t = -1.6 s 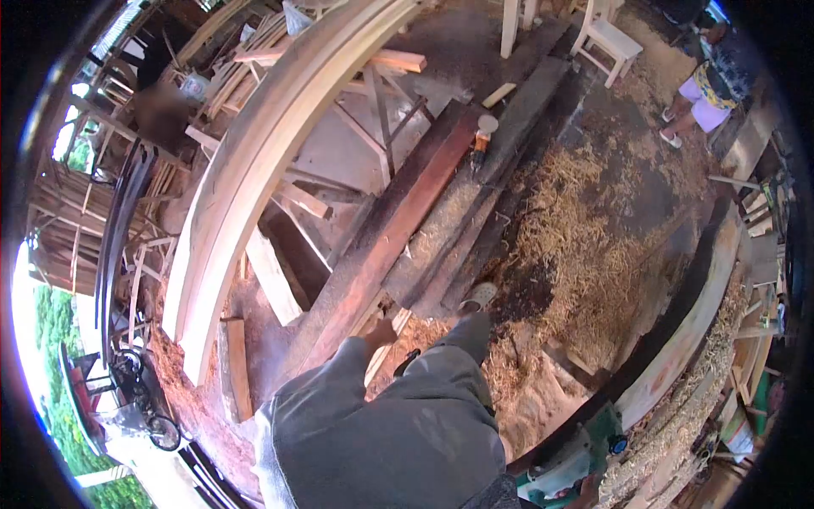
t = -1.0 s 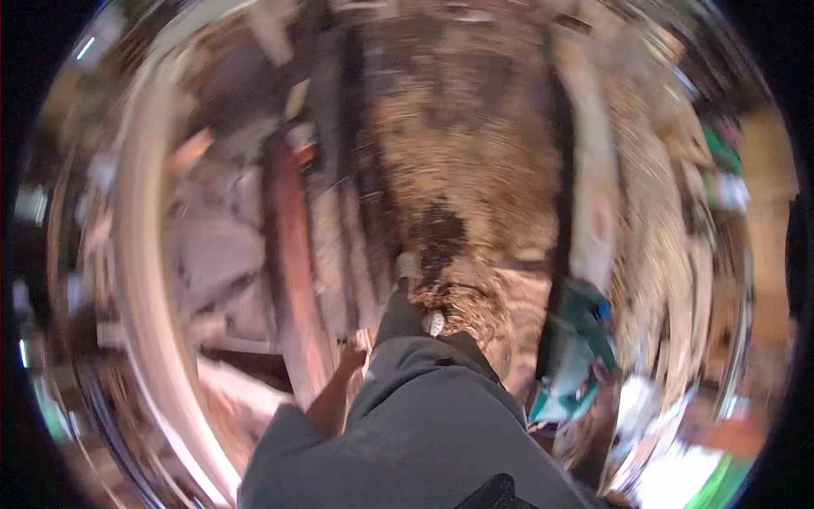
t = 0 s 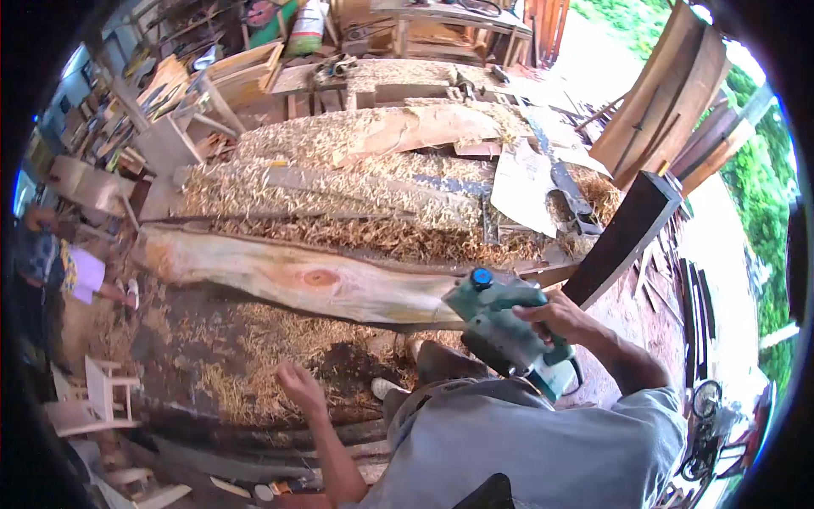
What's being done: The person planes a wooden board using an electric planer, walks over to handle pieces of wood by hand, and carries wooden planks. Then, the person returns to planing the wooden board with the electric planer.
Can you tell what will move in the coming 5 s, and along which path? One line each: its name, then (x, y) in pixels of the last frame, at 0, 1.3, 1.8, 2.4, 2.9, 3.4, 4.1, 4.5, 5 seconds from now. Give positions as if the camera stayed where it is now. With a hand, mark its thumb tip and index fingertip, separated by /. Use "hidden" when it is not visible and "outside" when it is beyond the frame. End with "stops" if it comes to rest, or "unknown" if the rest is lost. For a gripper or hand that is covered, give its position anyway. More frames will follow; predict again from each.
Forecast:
green electric planer: (511, 331) (427, 156) (429, 156) (438, 164) stops
left hand: (296, 360)/(285, 355) (311, 279)/(265, 257) (306, 283)/(260, 266) (351, 293)/(320, 259) (482, 329)/(495, 283) (526, 259)/(542, 235) (598, 392)/(598, 378) (589, 364)/(582, 350) (681, 380)/(670, 380)
right hand: (517, 308)/(515, 311) (419, 114)/(422, 126) (421, 117)/(431, 137) (464, 222)/(492, 196) (474, 376)/(492, 366) (536, 427)/(536, 430) (526, 457)/(515, 461) (573, 438)/(554, 443) (626, 416)/(613, 421)

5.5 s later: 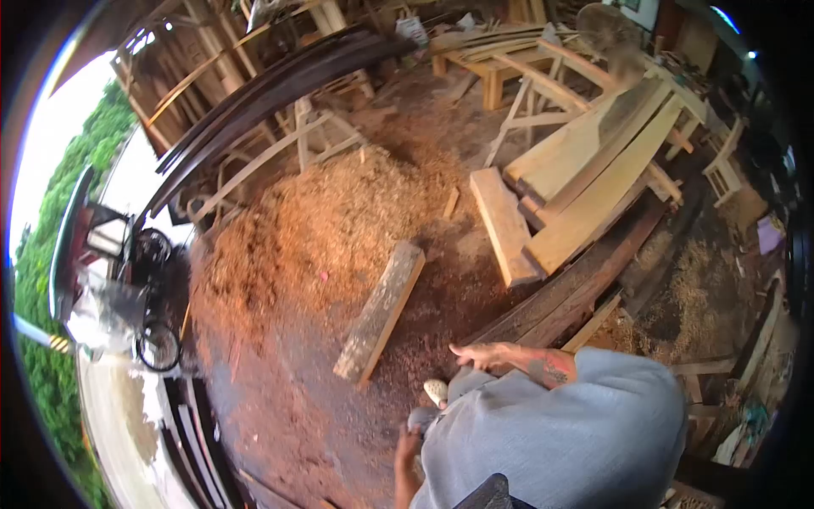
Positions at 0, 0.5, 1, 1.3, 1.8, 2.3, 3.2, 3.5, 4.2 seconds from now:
pale wooden plank with knots: hidden hidden (496, 44) (496, 44) (496, 44) (496, 44) (489, 13) (490, 8) (492, 4)
left hand: (402, 425)/(392, 426) (344, 256)/(352, 261) (407, 172)/(406, 175) (404, 162)/(402, 168) (461, 46)/(460, 47) (465, 59)/(463, 62) outside outside outside
right hand: (450, 347)/(457, 363) (421, 300)/(442, 302) (443, 163)/(449, 169) (462, 98)/(467, 108) (461, 51)/(469, 59) (476, 46)/(481, 55) outside outside outside

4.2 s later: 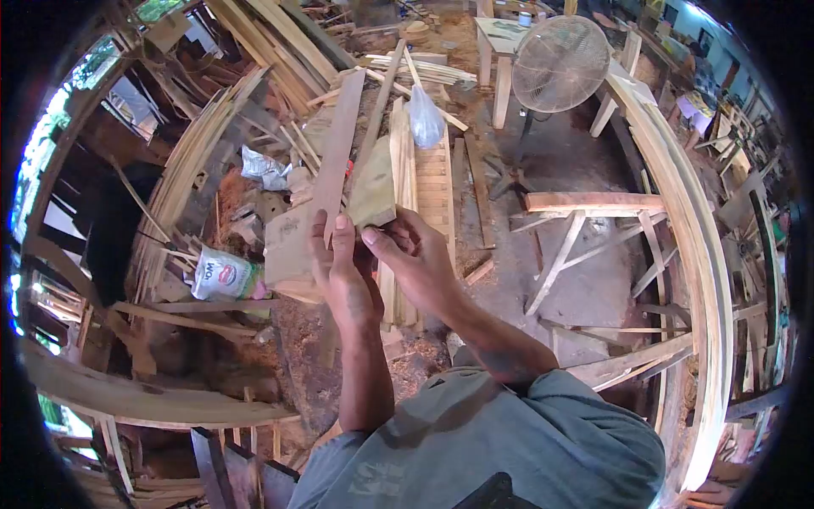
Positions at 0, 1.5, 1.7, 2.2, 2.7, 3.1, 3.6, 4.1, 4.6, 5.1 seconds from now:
pale wooden plank with knots: (374, 185) (360, 240) stops
pale wooden plank: hidden (402, 208) (395, 195) (380, 136) (385, 135) (394, 171) (389, 160) (376, 167) (374, 172) (375, 178)
left hand: (338, 215)/(325, 206) (416, 312)/(385, 301) (414, 278)/(372, 252) (342, 143)/(352, 145) (348, 153)/(349, 146) (347, 159)/(359, 154) (343, 145)/(371, 150) (331, 157)/(353, 166) (332, 163)/(357, 152) (324, 172)/(352, 156)
right hand: (371, 230)/(372, 207) (476, 364)/(491, 353) (431, 299)/(436, 307) (357, 147)/(359, 150) (363, 132)/(384, 121) (352, 171)/(389, 126) (322, 190)/(357, 122) (313, 209)/(320, 155) (313, 212)/(314, 156) (310, 192)/(321, 157)

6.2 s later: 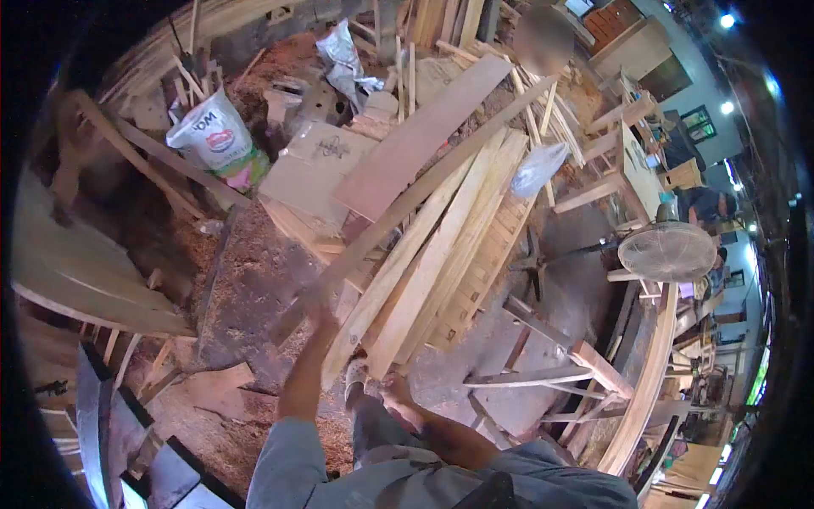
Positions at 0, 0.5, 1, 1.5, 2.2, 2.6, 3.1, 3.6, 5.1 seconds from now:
long thin curved wooden strip: (407, 201) (441, 192) (596, 343) outside outside hidden hidden outside outside
left hand: (336, 314)/(323, 293) (311, 341)/(297, 308) (517, 449)/(512, 428) (557, 400)/(552, 386) outside/(623, 490) outside unknown
right hand: (377, 385)/(379, 380) (418, 405)/(427, 398) (514, 374)/(513, 375) outside outside outside outside outside outside

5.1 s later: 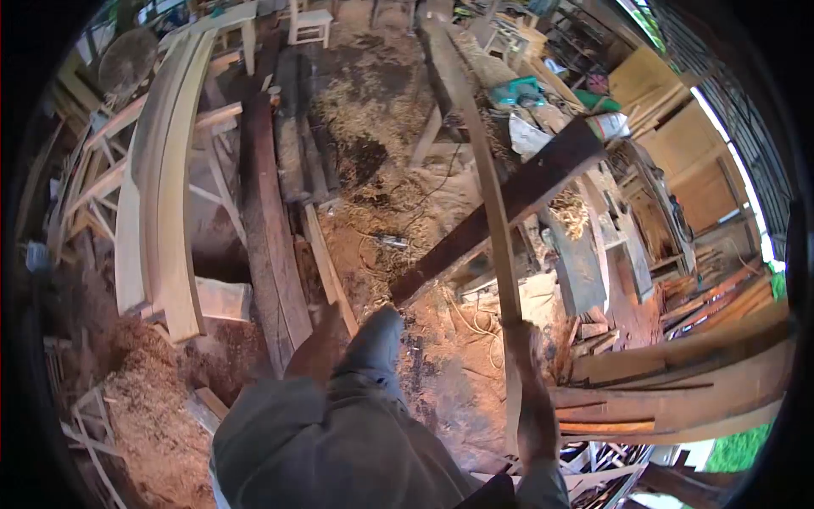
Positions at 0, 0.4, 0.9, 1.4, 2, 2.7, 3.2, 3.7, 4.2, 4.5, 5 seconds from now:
long thin curved wooden strip: (490, 191) (474, 120) (452, 77) (455, 65) (466, 73) (462, 90) (455, 67) (475, 68) (470, 91) (479, 86) (492, 73)
left hand: (342, 293)/(337, 297) (318, 349)/(311, 357) (313, 240)/(303, 247) (370, 168)/(351, 162) (358, 187)/(344, 185) (375, 116)/(360, 109) (457, 62)/(442, 55) (478, 56)/(471, 45) (474, 64)/(465, 52) (487, 67)/(491, 53) (486, 70)/(502, 66)
right hand: (503, 318)/(514, 328) (490, 214)/(504, 216) (471, 133)/(490, 134) (467, 110)/(480, 108) (471, 115)/(488, 109) (468, 133)/(481, 134) (470, 122)/(475, 124) (484, 107)/(487, 108) (486, 103)/(491, 107) (484, 120)/(494, 127) (512, 117)/(516, 117)

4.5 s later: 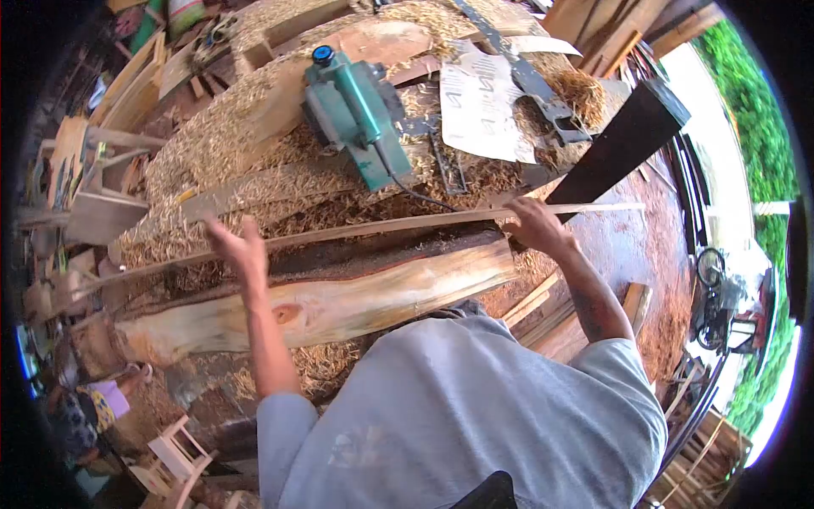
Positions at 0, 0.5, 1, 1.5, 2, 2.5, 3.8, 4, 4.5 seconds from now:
green electric planer: (356, 117) (356, 117) (356, 117) (356, 117) (356, 117) (352, 128) (545, 310) (510, 296) (349, 305)
long thin curved wooden strip: (356, 230) (382, 218) (329, 16) (247, 83) (231, 106) (361, 11) stops
left hand: (250, 213)/(201, 212) (343, 228)/(329, 186) (309, 3)/outside (272, 104)/(233, 92) (353, 393)/(345, 402) (425, 382)/(417, 386) (545, 279)/(536, 250) (484, 263)/(475, 251) (280, 273)/(274, 269)
right hand: (506, 225)/(507, 203) (592, 206)/(588, 197) outside outside (414, 5)/outside (320, 94)/(321, 95) (568, 322)/(569, 311) (525, 320)/(530, 306) (353, 334)/(363, 311)

